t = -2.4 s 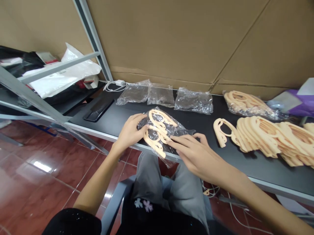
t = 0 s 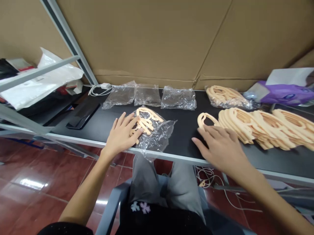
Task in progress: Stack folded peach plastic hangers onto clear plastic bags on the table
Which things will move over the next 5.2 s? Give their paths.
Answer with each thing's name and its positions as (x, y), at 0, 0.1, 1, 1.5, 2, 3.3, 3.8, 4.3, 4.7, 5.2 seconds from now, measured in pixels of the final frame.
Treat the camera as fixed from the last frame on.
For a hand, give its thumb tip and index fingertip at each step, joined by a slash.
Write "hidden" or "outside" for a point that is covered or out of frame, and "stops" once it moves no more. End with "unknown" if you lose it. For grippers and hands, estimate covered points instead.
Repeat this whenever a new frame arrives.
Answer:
clear plastic bag of peach hangers: (153, 133) (153, 132) (151, 130) (154, 130) (154, 125) (155, 130) (154, 128) (164, 126) stops
folded peach plastic hanger: (208, 123) (204, 127) (188, 136) (200, 142) (170, 125) (154, 122) (154, 119) (158, 116) (158, 115) (154, 116)
folded peach plastic hanger: hidden hidden hidden hidden hidden (248, 121) (248, 121) (248, 121) (248, 121) (256, 125)
left hand: (140, 129)/(139, 118) (140, 129)/(139, 118) (154, 139)/(153, 129) (151, 127)/(153, 132) (165, 130)/(166, 135) (145, 116)/(146, 109) (153, 123)/(152, 111) (157, 124)/(157, 109) (160, 132)/(161, 114) (155, 140)/(158, 121)
right hand: (196, 138)/(198, 130) (198, 141)/(194, 137) (199, 149)/(196, 134) (216, 160)/(209, 151) (170, 135)/(170, 132) (170, 128)/(167, 120) (168, 125)/(162, 114) (191, 119)/(189, 116) (244, 129)/(252, 124) (243, 131)/(251, 122)

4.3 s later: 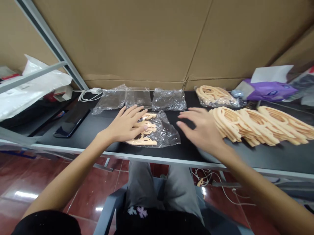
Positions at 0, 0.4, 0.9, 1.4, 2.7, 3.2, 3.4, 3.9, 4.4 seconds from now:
clear plastic bag of peach hangers: (155, 130) (155, 130) (153, 132) (151, 133) (148, 132) (147, 131) (146, 131) (149, 138) (147, 137)
folded peach plastic hanger: (235, 121) (235, 121) (242, 124) (242, 125) (203, 130) (162, 140) (158, 147) (148, 147) (143, 144)
left hand: (147, 128)/(148, 112) (151, 136)/(152, 117) (145, 145)/(148, 125) (142, 147)/(146, 131) (152, 140)/(152, 142) (160, 141)/(161, 144) (154, 140)/(156, 140) (129, 138)/(127, 132) (129, 138)/(128, 132)
right hand: (180, 121)/(179, 118) (231, 129)/(239, 123) (231, 131)/(239, 121) (230, 132)/(237, 121) (212, 142)/(219, 122) (165, 152)/(170, 148) (160, 153)/(157, 144) (165, 160)/(162, 145) (156, 156)/(157, 142)

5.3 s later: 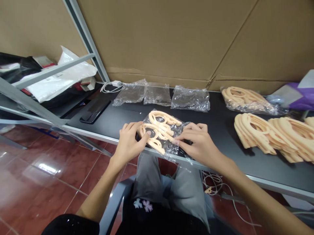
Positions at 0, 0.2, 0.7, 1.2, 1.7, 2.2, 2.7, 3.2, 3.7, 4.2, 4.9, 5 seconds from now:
clear plastic bag of peach hangers: (164, 134) (165, 134) (164, 132) (166, 129) stops
folded peach plastic hanger: (164, 121) (164, 121) (166, 118) (167, 118) (171, 120) (175, 122) (177, 122) stops
folded peach plastic hanger: (153, 137) (153, 136) (150, 128) (150, 123) (151, 122) (155, 124) stops
left hand: (147, 132)/(145, 125) (148, 132)/(145, 124) (149, 123)/(150, 117) (161, 146)/(167, 134) (151, 145)/(159, 142) (152, 146)/(155, 147) (148, 159)/(155, 152) (152, 151)/(153, 151) (150, 142)/(145, 152) (149, 144)/(148, 147) (149, 146)/(162, 144) (149, 146)/(159, 144)
right hand: (175, 139)/(176, 145) (172, 136)/(175, 144) (199, 137)/(186, 132) (190, 136)/(186, 139) (193, 145)/(189, 149) (195, 153)/(194, 155) (201, 151)/(197, 154) (198, 143)/(197, 147) (196, 139)/(195, 144) (193, 140)/(192, 141) (196, 143)/(181, 142) (199, 143)/(183, 143)

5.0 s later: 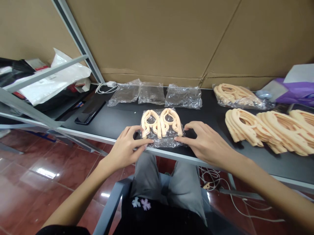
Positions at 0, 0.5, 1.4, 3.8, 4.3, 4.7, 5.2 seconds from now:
clear plastic bag of peach hangers: (162, 128) (166, 127) (168, 127) (236, 91) (241, 91) stops
clear plastic bag: (183, 97) (183, 97) (183, 97) (183, 97) (183, 94) (187, 102) (189, 108)
left hand: (143, 144)/(153, 142) (142, 143)/(146, 141) (160, 149)/(160, 140) (181, 110)/(183, 108) (168, 106)/(171, 103) (174, 95)/(166, 86) (170, 93)/(171, 91)
right hand: (191, 139)/(176, 140) (198, 142)/(186, 142) (202, 140)/(192, 142) (247, 83)/(253, 82) (196, 92)/(197, 95) (208, 94)/(206, 95) (213, 97)/(216, 90)

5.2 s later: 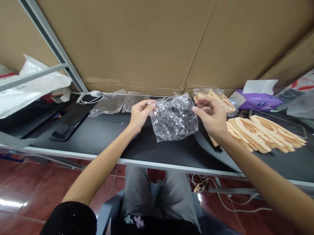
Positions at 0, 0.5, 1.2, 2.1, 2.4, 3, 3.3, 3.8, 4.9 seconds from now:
clear plastic bag: (174, 118) (167, 137) (165, 142) (175, 138) (171, 133) (172, 131) (172, 135) (169, 140) (163, 137)
folded peach plastic hanger: hidden hidden (220, 130) (221, 132) (215, 147) (199, 156) (188, 150) (174, 142) (159, 135)
left hand: (156, 105)/(156, 103) (161, 112)/(161, 110) (167, 140)/(171, 132) (168, 150)/(165, 143) (173, 149)/(166, 143) (168, 143)/(166, 146) (174, 147)/(174, 150) (162, 136)/(159, 125) (160, 145)/(158, 122)
right hand: (193, 108)/(195, 102) (173, 129)/(179, 132) (213, 134)/(219, 124) (222, 138)/(224, 130) (223, 160)/(220, 143) (207, 169)/(201, 154) (193, 160)/(189, 148) (186, 156)/(187, 143) (169, 145)/(168, 139)

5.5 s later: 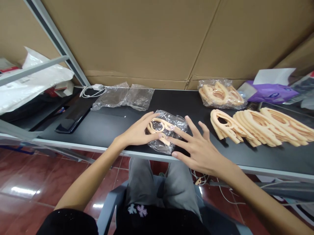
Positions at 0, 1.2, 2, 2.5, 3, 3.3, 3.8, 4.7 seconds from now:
clear plastic bag: (167, 131) (171, 132) (172, 132) (175, 131) (176, 129) (174, 129) (178, 130) (174, 124)
folded peach plastic hanger: (162, 131) (165, 129) (168, 128) (171, 126) (174, 125) (174, 126) (174, 126) (172, 122)
folded peach plastic hanger: (225, 125) (225, 125) (225, 125) (225, 125) (225, 125) (225, 125) (227, 125) (189, 139)
left hand: (163, 136)/(161, 115) (164, 138)/(156, 114) (163, 135)/(161, 119) (161, 133)/(158, 117) (161, 135)/(157, 119) (161, 133)/(157, 120) (169, 132)/(164, 124) (191, 135)/(190, 140)
right hand: (173, 152)/(165, 138) (171, 161)/(162, 145) (174, 159)/(167, 143) (172, 159)/(170, 139) (174, 154)/(175, 134) (198, 146)/(194, 136) (222, 133)/(233, 124) (192, 142)/(188, 134)

